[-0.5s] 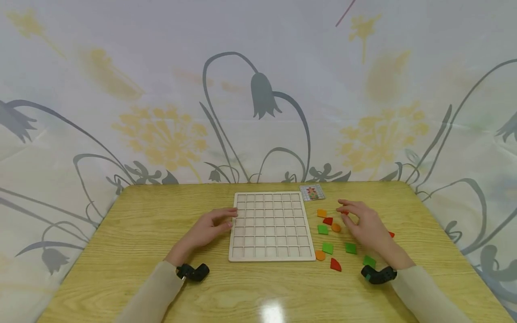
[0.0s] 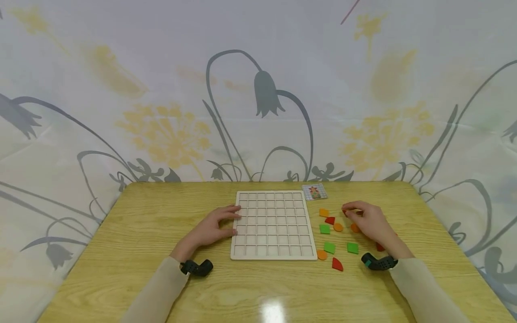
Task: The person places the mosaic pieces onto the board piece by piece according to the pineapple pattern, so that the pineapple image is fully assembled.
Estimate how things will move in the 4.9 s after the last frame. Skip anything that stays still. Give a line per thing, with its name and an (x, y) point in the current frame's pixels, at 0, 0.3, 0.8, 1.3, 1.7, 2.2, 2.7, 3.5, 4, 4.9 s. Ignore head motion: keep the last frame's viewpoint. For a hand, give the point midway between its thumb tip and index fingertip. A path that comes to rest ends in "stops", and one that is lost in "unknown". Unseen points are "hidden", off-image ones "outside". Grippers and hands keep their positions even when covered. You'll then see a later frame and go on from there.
red triangle mosaic piece: (345, 213) (345, 213) (345, 213) (345, 215) (345, 214) (345, 215) (335, 210) (280, 202) (270, 202) (270, 205)
right hand: (345, 210) (345, 212) (348, 214) (344, 213) (343, 213) (345, 215) (334, 210) (280, 202) (271, 203) (275, 201)

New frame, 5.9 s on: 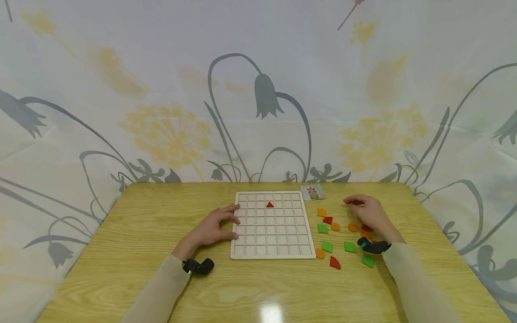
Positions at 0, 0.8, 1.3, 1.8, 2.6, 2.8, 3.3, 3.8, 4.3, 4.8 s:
orange square mosaic piece: (322, 213) (322, 213) (322, 212) (324, 208) (311, 203) (301, 203) (278, 205) (272, 211) stops
right hand: (347, 201) (322, 208) (322, 210) (325, 205) (312, 202) (302, 203) (280, 205) (274, 211) stops

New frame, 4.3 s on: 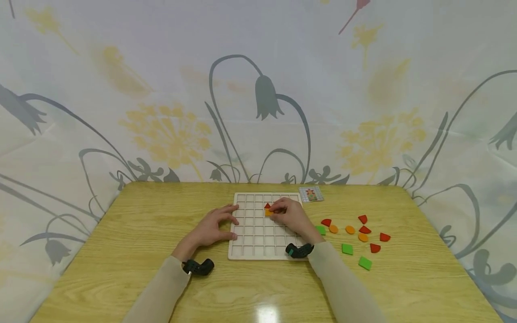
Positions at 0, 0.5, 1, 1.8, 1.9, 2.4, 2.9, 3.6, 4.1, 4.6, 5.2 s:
red quarter-circle mosaic piece: (363, 219) (363, 219) (363, 219) (363, 219) (363, 219) (363, 219) (363, 216) (329, 205) (300, 203) (282, 207) (277, 213)
right hand: (271, 213) (272, 212) (288, 203) (359, 211) (362, 213) (363, 216) (363, 214) (329, 204) (305, 202) (285, 206) (279, 210)

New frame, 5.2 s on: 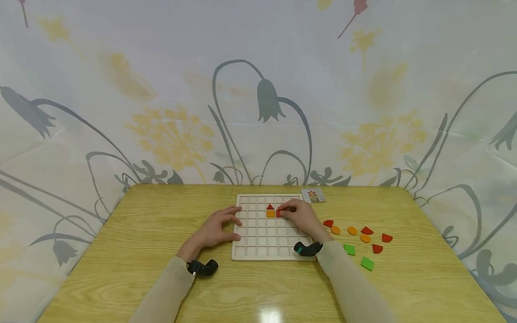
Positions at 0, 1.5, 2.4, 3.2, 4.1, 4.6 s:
red quarter-circle mosaic piece: (329, 223) (329, 223) (329, 223) (328, 222) (331, 218) (313, 207)
right hand: (281, 211) (284, 207) (329, 212) (328, 221) (331, 214) (315, 202)

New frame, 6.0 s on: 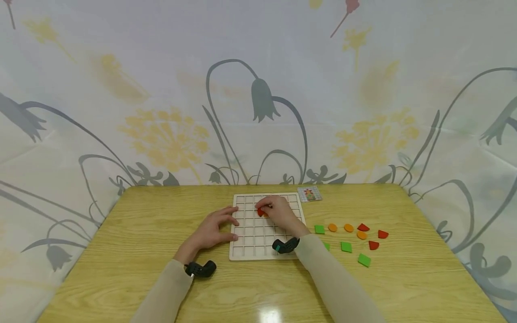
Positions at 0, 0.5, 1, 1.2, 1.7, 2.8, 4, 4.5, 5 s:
orange round mosaic piece: (349, 228) (349, 228) (349, 228) (349, 228) (349, 228) (349, 228) (348, 224) (341, 209) (321, 209)
right hand: (260, 208) (257, 213) (257, 213) (257, 213) (259, 212) (336, 210) (350, 223) (341, 206) (320, 208)

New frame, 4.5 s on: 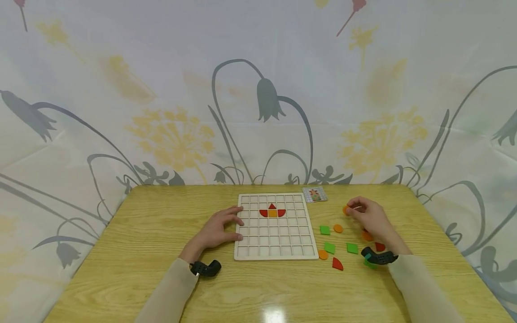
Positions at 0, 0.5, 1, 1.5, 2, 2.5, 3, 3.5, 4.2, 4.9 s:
orange round mosaic piece: (347, 210) (326, 210) (291, 220) (275, 222) stops
right hand: (347, 207) (325, 209) (291, 219) (276, 223) (275, 222) (274, 222) (280, 216) (326, 213) (369, 228) (369, 227)

